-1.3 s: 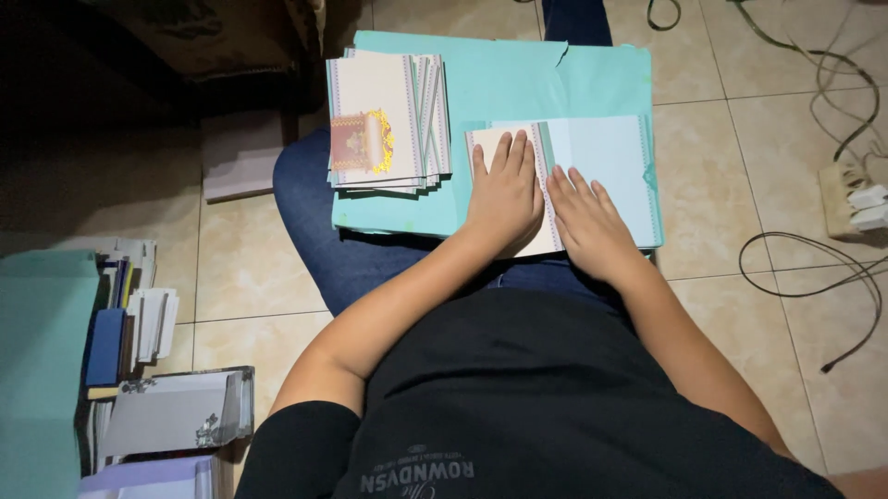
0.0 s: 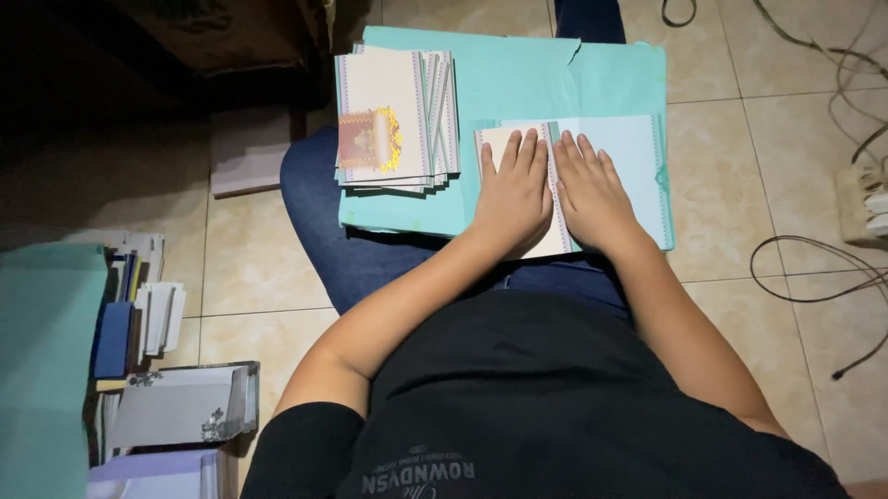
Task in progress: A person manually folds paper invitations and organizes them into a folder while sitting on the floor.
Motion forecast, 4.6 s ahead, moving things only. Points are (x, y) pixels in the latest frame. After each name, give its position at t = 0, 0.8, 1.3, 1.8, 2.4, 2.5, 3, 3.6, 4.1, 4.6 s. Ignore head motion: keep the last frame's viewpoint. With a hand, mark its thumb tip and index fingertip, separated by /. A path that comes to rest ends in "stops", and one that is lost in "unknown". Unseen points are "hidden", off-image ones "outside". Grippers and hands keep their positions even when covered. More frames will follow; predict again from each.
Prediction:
left hand: (546, 181)/(542, 143) (545, 184)/(542, 144) (545, 184)/(542, 144) (545, 184)/(542, 145) (545, 181)/(542, 144) (545, 181)/(543, 144) (547, 182)/(543, 144) (546, 182)/(543, 145) (548, 184)/(547, 146) (560, 190)/(567, 154)
right hand: (562, 183)/(559, 145) (566, 203)/(561, 164) (563, 200)/(561, 159) (563, 200)/(560, 160) (566, 216)/(560, 174) (566, 214)/(560, 174) (565, 212)/(560, 172) (562, 215)/(559, 174) (563, 199)/(558, 158) (568, 219)/(565, 180)

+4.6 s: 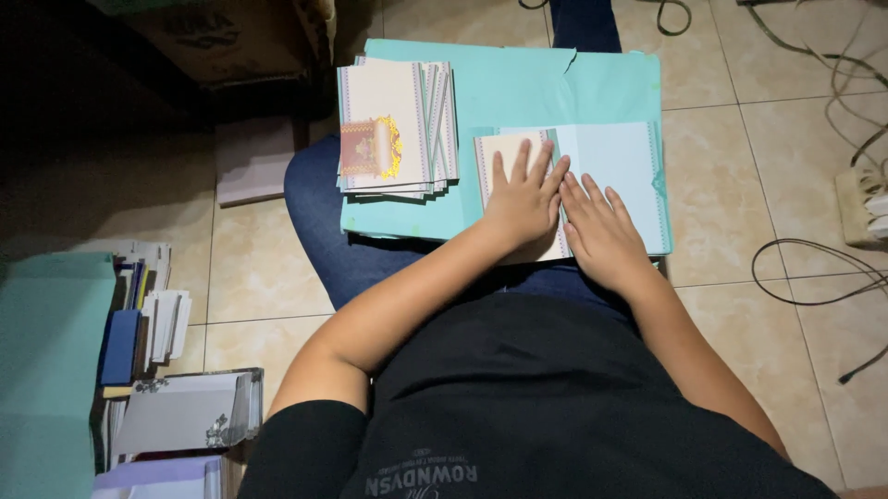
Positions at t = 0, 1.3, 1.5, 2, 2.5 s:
cream invitation card with gold ornament: (523, 195) (503, 176) (434, 144) (404, 138) (404, 138)
left hand: (558, 195)/(565, 160) (496, 203)/(508, 165) (405, 165)/(398, 137) (363, 176)/(314, 151) (555, 192)/(540, 151)
right hand: (566, 223)/(563, 186) (562, 154)/(572, 123) (560, 153)/(572, 122) (585, 173)/(589, 145) (636, 213)/(666, 176)

